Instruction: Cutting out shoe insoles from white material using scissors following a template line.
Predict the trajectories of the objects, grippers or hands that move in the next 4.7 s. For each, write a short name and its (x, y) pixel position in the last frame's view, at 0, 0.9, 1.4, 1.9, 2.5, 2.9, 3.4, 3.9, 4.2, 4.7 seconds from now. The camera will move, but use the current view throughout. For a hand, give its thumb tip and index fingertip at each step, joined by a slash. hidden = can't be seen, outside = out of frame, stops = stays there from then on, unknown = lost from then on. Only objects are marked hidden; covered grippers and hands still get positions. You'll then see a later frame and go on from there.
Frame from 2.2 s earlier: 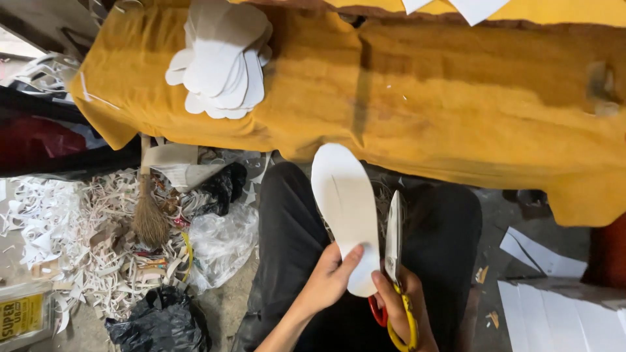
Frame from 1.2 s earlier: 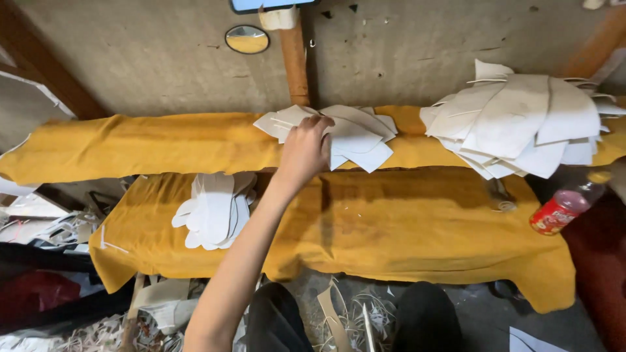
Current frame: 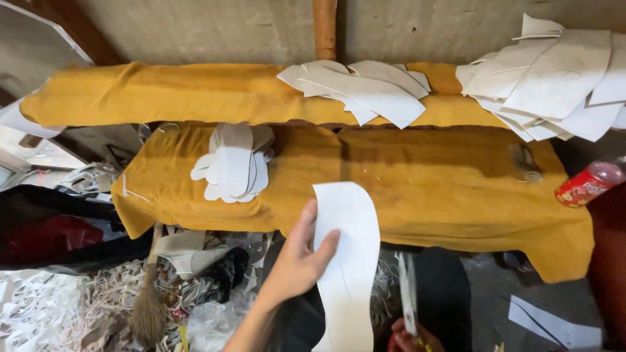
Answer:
scissors with yellow and red handles: (396, 304) (426, 311) (412, 304) outside outside outside outside outside outside outside
white sheet with traced insole outline: (347, 269) (370, 331) (349, 343) (357, 342) (361, 350) outside outside (359, 347) outside (361, 336)
left hand: (337, 229)/(335, 196) (371, 325)/(370, 302) (336, 329)/(348, 311) (349, 306)/(333, 321) (352, 313)/(339, 323) (353, 313)/(331, 325) (352, 312)/(335, 323) (355, 315)/(335, 322) (362, 319)/(354, 319) (340, 316)/(341, 301)

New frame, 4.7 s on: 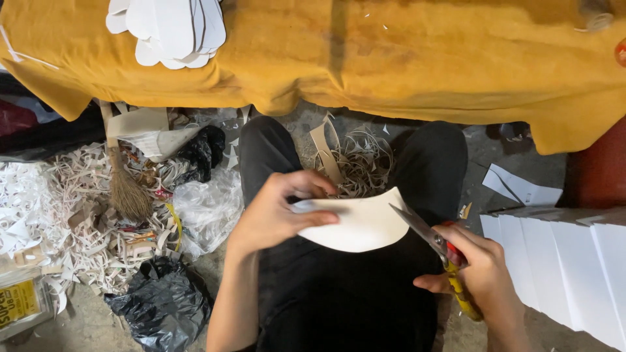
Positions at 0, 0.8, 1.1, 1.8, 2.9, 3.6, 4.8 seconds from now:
scissors with yellow and red handles: (440, 244) (392, 244) (395, 243) (401, 244) (407, 247) stops
white sheet with traced insole outline: (354, 223) (311, 195) (286, 206) (302, 187) (297, 160) (318, 154) (320, 148)
left hand: (336, 218)/(335, 198) (353, 198)/(348, 195) (363, 201)/(368, 220) (374, 200)/(376, 216) (368, 195)/(366, 188) (380, 201)/(373, 183) (354, 180)/(353, 190)
right hand: (410, 279)/(431, 238) (365, 268)/(378, 230) (370, 272)/(374, 223) (374, 272)/(384, 232) (379, 276)/(394, 240) (379, 274)/(399, 241) (379, 272)/(397, 247)

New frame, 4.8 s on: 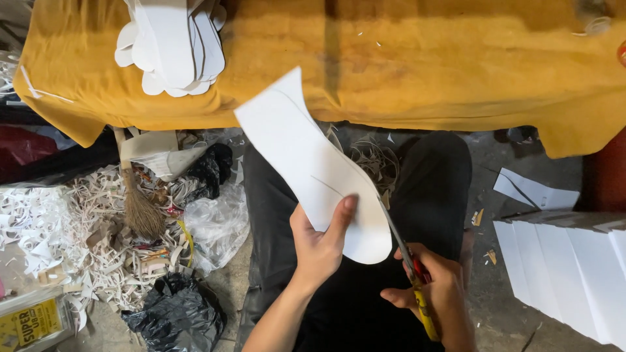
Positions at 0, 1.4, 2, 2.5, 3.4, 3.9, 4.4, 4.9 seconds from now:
white sheet with traced insole outline: (315, 171) (328, 174) (340, 183) (346, 193) (350, 202) (354, 224) (351, 224) (361, 240)
left hand: (349, 201)/(349, 211) (359, 215)/(360, 203) (353, 206)/(355, 195) (345, 205)/(354, 186) (342, 196)/(355, 187) (356, 211)/(357, 223) (346, 203)/(353, 193) (358, 203)/(348, 226)
right hand: (381, 291)/(400, 263) (380, 290)/(397, 262) (377, 296)/(392, 259) (375, 300)/(388, 263) (374, 299)/(390, 275) (399, 277)/(382, 282) (397, 282)/(388, 283) (395, 283)/(383, 271)

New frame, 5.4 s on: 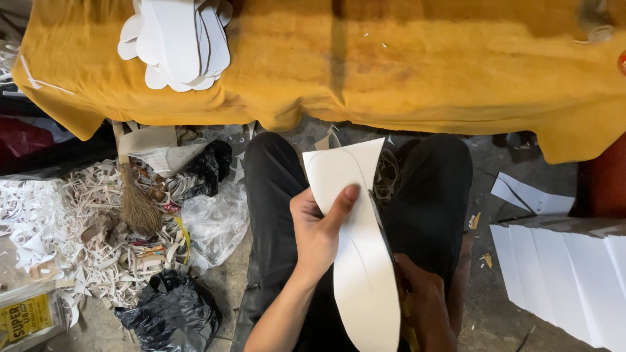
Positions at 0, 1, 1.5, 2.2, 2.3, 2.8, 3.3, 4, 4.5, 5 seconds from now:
scissors with yellow and red handles: (397, 274) (401, 261) (401, 261) (405, 260) (408, 261) (416, 264) (418, 259) (424, 255) (432, 249) (395, 250)
white sheet with traced insole outline: (359, 240) (371, 259) (359, 256) (359, 246) (359, 249) (346, 253) (340, 258) (335, 262) (347, 246) (333, 208)
left hand: (353, 191)/(340, 219) (374, 206)/(355, 236) (365, 199)/(351, 229) (373, 209)/(365, 227) (377, 216)/(355, 238) (376, 219)/(338, 240) (378, 227)/(340, 240) (381, 236)/(340, 244) (323, 240)/(343, 243) (368, 217)/(366, 207)
right hand: (397, 291)/(384, 274) (400, 269)/(390, 265) (397, 294)/(384, 259) (383, 291)/(391, 258) (386, 294)/(395, 261) (393, 302)/(406, 257) (400, 301)/(414, 256) (401, 300)/(418, 253) (407, 290)/(423, 245) (367, 281)/(385, 253)

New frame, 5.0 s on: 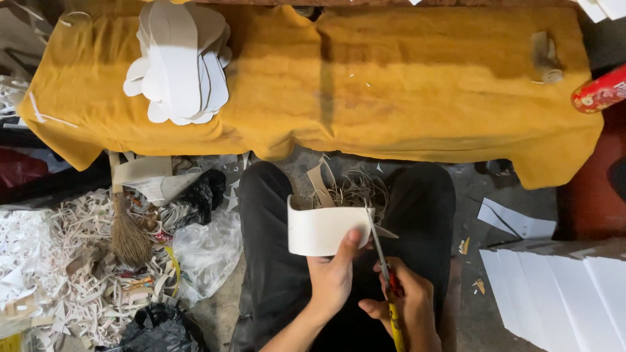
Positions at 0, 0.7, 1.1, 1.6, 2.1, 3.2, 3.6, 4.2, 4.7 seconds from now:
scissors with yellow and red handles: (385, 271) (394, 272) (403, 273) (405, 274) (405, 280) (398, 288) (391, 289) (390, 293) (389, 294)
white sheet with traced insole outline: (325, 231) (304, 230) (302, 212) (314, 206) (324, 204) (323, 180) (320, 187) (321, 192) (339, 206)
left hand: (358, 239)/(356, 229) (360, 234)/(361, 246) (365, 239)/(358, 254) (368, 244)/(366, 250) (350, 224)/(342, 252) (342, 221)/(341, 205) (344, 230)/(339, 210) (343, 229)/(339, 207) (349, 233)/(346, 211)
right hand: (360, 302)/(376, 274) (371, 308)/(387, 283) (382, 313)/(397, 280) (385, 319)/(397, 282) (385, 315)/(401, 289) (379, 320)/(393, 298) (371, 320)/(385, 298) (367, 326)/(382, 299) (370, 326)/(377, 300)

